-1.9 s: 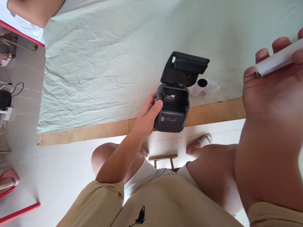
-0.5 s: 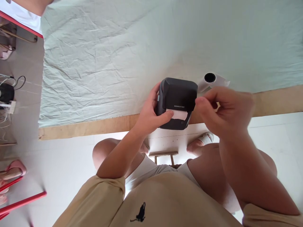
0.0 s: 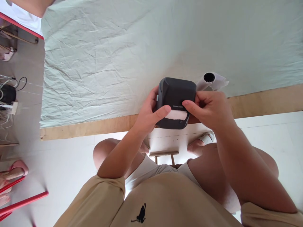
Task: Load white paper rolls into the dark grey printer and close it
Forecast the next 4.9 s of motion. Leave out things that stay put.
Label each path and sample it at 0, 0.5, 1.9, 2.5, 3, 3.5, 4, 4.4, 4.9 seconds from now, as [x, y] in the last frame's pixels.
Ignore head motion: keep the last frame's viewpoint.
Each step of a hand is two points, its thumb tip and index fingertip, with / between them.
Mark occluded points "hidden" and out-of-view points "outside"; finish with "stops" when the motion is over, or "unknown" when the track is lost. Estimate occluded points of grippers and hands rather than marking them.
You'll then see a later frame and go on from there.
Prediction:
white paper roll with narrow core: [177, 115] [174, 116] [183, 110] [248, 67] [242, 68] stops
thin white paper roll with wide core: [206, 81] [206, 81] [206, 81] [206, 81] [205, 81] [237, 77] [176, 97] [176, 103] [177, 116]
left hand: [169, 106]/[166, 85] [154, 92]/[163, 86] [170, 101]/[172, 92] [166, 94]/[168, 93] [166, 94]/[168, 90] [167, 93]/[168, 90] [169, 98]/[169, 91] [172, 110]/[162, 82] [174, 114]/[162, 83]
right hand: [176, 102]/[202, 112] [181, 107]/[198, 112] [187, 111]/[177, 103] [218, 76]/[209, 62] [197, 92]/[202, 72] [216, 92]/[228, 71] [182, 98]/[175, 103] [191, 104]/[185, 106] [223, 84]/[218, 85]

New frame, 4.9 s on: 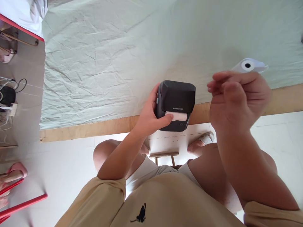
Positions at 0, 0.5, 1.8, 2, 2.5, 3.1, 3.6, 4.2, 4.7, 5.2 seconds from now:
thin white paper roll with wide core: [177, 117] [177, 117] [176, 118] [174, 117] [171, 117] [177, 103] [179, 106] [245, 77] [213, 79] [209, 83]
left hand: [174, 115]/[162, 84] [173, 113]/[161, 84] [158, 91]/[171, 86] [155, 87]/[167, 88] [156, 86]/[156, 104] [161, 93]/[170, 97] [170, 98]/[174, 101] [159, 91]/[168, 97] [162, 92]/[169, 95] [161, 92]/[168, 96]
right hand: [222, 85]/[218, 86] [238, 84]/[217, 95] [180, 106]/[183, 85] [180, 106]/[182, 84] [177, 114]/[179, 84] [200, 93]/[202, 100] [188, 105]/[184, 109] [231, 77]/[222, 79] [196, 87]/[206, 75] [231, 77]/[255, 54]

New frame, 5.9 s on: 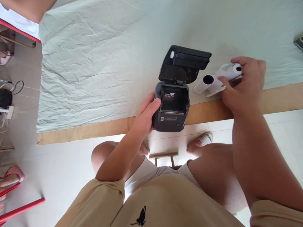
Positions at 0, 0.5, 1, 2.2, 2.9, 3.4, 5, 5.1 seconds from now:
white paper roll with narrow core: [230, 72] [233, 73] [251, 70] [173, 107] [173, 119] [173, 118] hidden [254, 64]
left hand: [161, 94]/[166, 97] [158, 93]/[166, 97] [160, 93]/[166, 95] [173, 117]/[160, 84] [168, 106]/[164, 91] [161, 100]/[165, 85] [163, 91]/[165, 94] [162, 91]/[165, 94]
right hand: [221, 87]/[227, 63] [224, 87]/[233, 57] [225, 74]/[268, 38] [205, 96]/[205, 80] [177, 105]/[178, 86] [176, 105]/[179, 84] unknown

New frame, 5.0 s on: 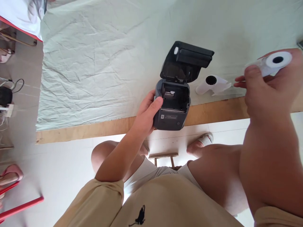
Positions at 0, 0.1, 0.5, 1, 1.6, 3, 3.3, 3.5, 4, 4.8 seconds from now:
white paper roll with narrow core: hidden [260, 62] [242, 68] stops
thin white paper roll with wide core: [207, 84] [207, 84] [207, 84] [203, 84] [175, 98] [172, 114] [170, 116] [174, 107] [181, 104] [206, 82]
left hand: [165, 89]/[167, 93] [164, 90]/[167, 93] [165, 90]/[167, 91] [165, 90]/[167, 92] [166, 89]/[168, 92] [156, 88]/[167, 89] [157, 83]/[157, 103] [157, 84]/[164, 97] [173, 101]/[175, 96] [166, 91]/[169, 92]

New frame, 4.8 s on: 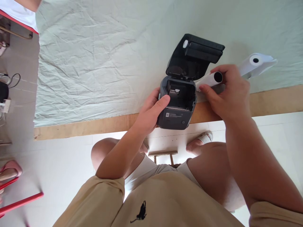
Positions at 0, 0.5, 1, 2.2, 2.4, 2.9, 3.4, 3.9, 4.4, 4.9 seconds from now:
white paper roll with narrow core: [249, 66] [248, 66] [257, 71] [179, 99] [179, 100] [180, 115] [178, 117] [176, 113] [177, 116] [178, 100]
left hand: [169, 88]/[172, 90] [169, 90]/[172, 90] [170, 88]/[171, 89] [171, 92]/[172, 89] [175, 105]/[163, 76] [179, 116]/[162, 77] [172, 98]/[172, 87] [152, 82]/[161, 98] [155, 80]/[167, 96] [154, 80]/[168, 95]
right hand: [197, 87]/[205, 75] [231, 70]/[241, 54] [191, 89]/[201, 63] [182, 99]/[178, 110] [181, 106]/[178, 112] [202, 99]/[204, 101] [178, 105]/[203, 109] [180, 111]/[193, 101] [182, 109]/[192, 96] [214, 80]/[212, 86]

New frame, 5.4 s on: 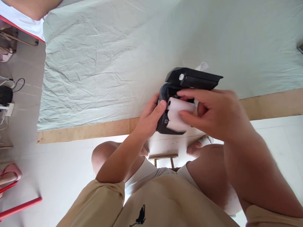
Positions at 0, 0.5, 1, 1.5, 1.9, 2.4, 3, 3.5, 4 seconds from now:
white paper roll with narrow core: [181, 110] [255, 73] [240, 81] stops
thin white paper roll with wide core: [203, 67] [203, 67] [203, 67] [204, 87] [204, 88] [201, 91] [189, 126] [187, 96] [179, 100]
left hand: [168, 95]/[171, 98] [164, 89]/[166, 94] [162, 89]/[167, 94] [162, 90]/[165, 97] [162, 91]/[167, 96] [162, 91]/[167, 98] [164, 90]/[166, 98] [167, 91]/[172, 95] [166, 93]/[171, 96]
right hand: [185, 111]/[177, 103] [227, 79]/[238, 73] [218, 88]/[238, 64] [193, 94]/[202, 75] [195, 97]/[197, 79] [196, 97]/[193, 79] [188, 124]/[184, 115] [183, 99]/[181, 93] [187, 99]/[182, 105]

